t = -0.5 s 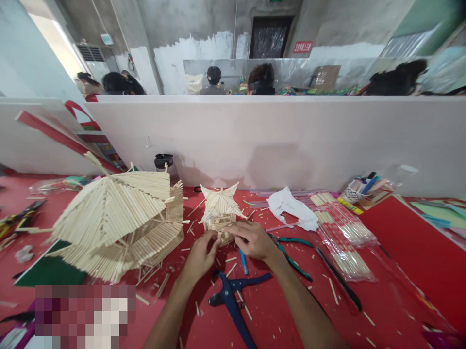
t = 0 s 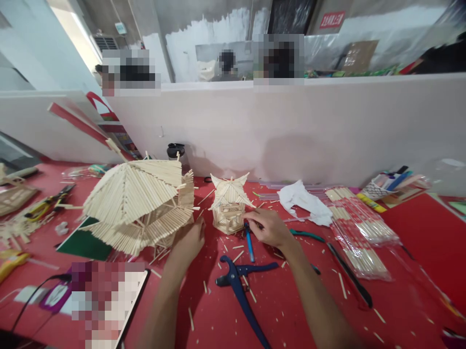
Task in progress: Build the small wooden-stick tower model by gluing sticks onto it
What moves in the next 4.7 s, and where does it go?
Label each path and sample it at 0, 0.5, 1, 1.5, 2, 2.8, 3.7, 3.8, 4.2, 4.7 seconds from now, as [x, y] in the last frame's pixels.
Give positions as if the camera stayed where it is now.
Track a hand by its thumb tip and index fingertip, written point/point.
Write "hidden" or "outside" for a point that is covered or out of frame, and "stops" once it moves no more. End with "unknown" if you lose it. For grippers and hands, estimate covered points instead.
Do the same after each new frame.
left hand: [202, 228]/[205, 226] [183, 254]/[192, 245] [174, 255]/[181, 241] [181, 250]/[184, 242] [198, 246]/[202, 246] [210, 241]/[209, 245] [226, 231]/[229, 225] stops
right hand: [251, 220]/[241, 219] [255, 220]/[244, 221] [256, 221]/[245, 222] [259, 222]/[247, 223] [246, 243]/[240, 247] [233, 241]/[230, 242] [236, 221]/[232, 223] [235, 220]/[231, 221] stops

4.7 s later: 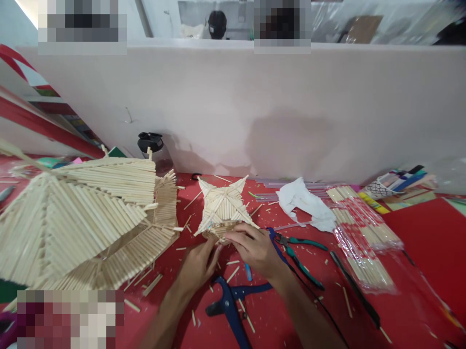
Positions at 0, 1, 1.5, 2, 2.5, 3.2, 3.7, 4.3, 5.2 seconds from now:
blue hot glue gun: [274, 236] [274, 236] [274, 236] [274, 236] [274, 236] [274, 236] [266, 239] [282, 263] [264, 248]
short wooden stick: [221, 241] [221, 242] [221, 241] [220, 242] [215, 256] [214, 254] [218, 246] [222, 250] [223, 241]
left hand: [219, 248]/[222, 241] [218, 249]/[222, 242] [218, 249]/[221, 242] [218, 249]/[221, 245] [213, 263]/[216, 257] [212, 257]/[215, 255] [217, 250]/[219, 253] [221, 255]/[222, 256] [221, 252]/[223, 254]
right hand: [233, 238]/[223, 237] [229, 239]/[222, 236] [229, 239]/[222, 236] [230, 240]/[221, 241] [223, 258]/[219, 257] [258, 248]/[256, 245] [276, 253]/[273, 243] [280, 282]/[273, 255] [252, 251]/[263, 254]

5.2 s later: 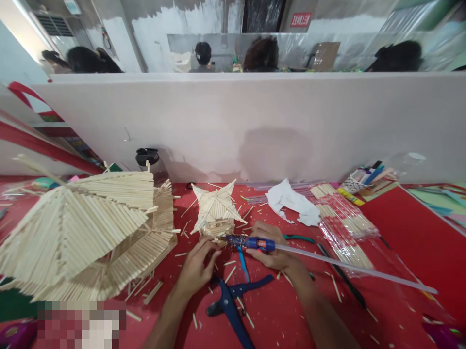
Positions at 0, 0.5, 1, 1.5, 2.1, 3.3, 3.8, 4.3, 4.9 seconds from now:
blue hot glue gun: [255, 243] [256, 243] [258, 241] [258, 241] [264, 235] [261, 237] [265, 235] stops
short wooden stick: [219, 241] [219, 242] [219, 241] [219, 241] [218, 245] hidden [220, 261] [217, 256] [219, 251]
left hand: [217, 252]/[219, 254] [217, 252]/[219, 254] [217, 252]/[219, 254] [217, 252]/[219, 254] [214, 251]/[217, 254] [209, 253]/[210, 256] [218, 262]/[218, 263] [214, 258]/[215, 261] [213, 254]/[214, 254]
right hand: [245, 247]/[255, 250] [247, 243]/[262, 250] [248, 244]/[259, 249] [247, 244]/[259, 250] [256, 245]/[256, 238] [272, 250]/[273, 243] [224, 263]/[223, 264] [223, 259]/[221, 261] [225, 254]/[221, 255]

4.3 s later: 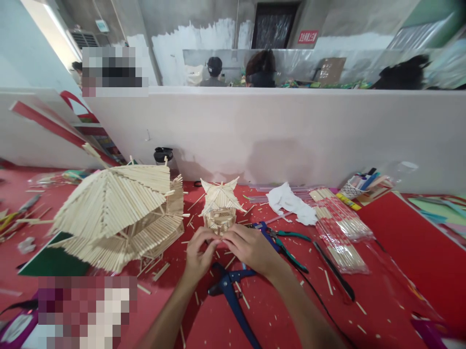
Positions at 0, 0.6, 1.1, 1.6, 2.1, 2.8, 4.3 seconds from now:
short wooden stick: [220, 238] [222, 234] [221, 228] stops
left hand: [218, 240]/[218, 242] [217, 236]/[217, 237] [221, 234]/[218, 229] stops
right hand: [225, 239]/[224, 242] [227, 236]/[224, 238] [227, 227]/[224, 228] [227, 228]/[221, 227] [231, 232]/[222, 227] [232, 227]/[224, 223] [229, 228]/[222, 226]

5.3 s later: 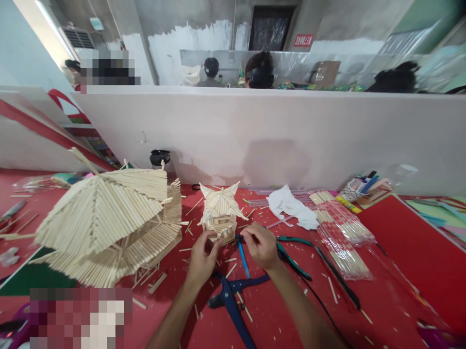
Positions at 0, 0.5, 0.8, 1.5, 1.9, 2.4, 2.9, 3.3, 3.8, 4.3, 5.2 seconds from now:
small wooden-stick tower model: [221, 212] [221, 212] [221, 212] [221, 212] [220, 210] [220, 205] [225, 205] [220, 206] [222, 208] [234, 204] [233, 204]
left hand: [219, 240]/[217, 236] [207, 236]/[208, 231] [212, 238]/[213, 236] [202, 277]/[198, 286] [211, 253]/[209, 240] [208, 216]/[210, 216] [217, 228]/[210, 220] [214, 223]/[211, 214] [209, 224]/[210, 222] [223, 232]/[223, 224] [215, 236]/[207, 236]
right hand: [245, 232]/[241, 238] [246, 233]/[240, 236] [245, 311]/[248, 307] [232, 233]/[232, 221] [233, 225]/[229, 225] [230, 223]/[229, 223] [224, 226]/[229, 232] [220, 228]/[224, 232] [221, 229]/[228, 235] [232, 223]/[237, 226] [234, 226]/[236, 227]

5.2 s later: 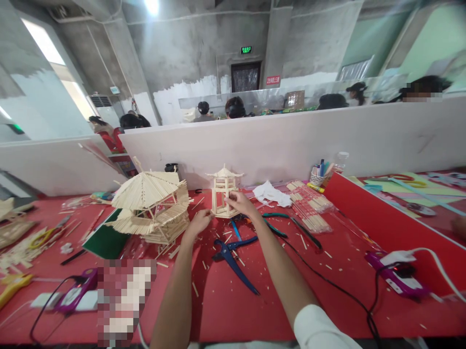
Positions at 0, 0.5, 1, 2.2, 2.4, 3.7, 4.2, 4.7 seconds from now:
small wooden-stick tower model: [225, 191] [226, 187] [233, 182] [236, 178] [237, 178] [236, 186] [258, 172] [247, 174]
left hand: [214, 212]/[208, 213] [210, 216]/[207, 210] [219, 209]/[219, 201] [229, 206]/[228, 212] [224, 204]/[224, 210] [200, 201]/[201, 210] unknown
right hand: [224, 199]/[227, 202] [231, 195]/[232, 196] [240, 187]/[239, 189] [243, 185]/[242, 186] [243, 186]/[243, 187] [246, 188]/[247, 190] [267, 180]/[268, 181] [258, 179]/[260, 183]

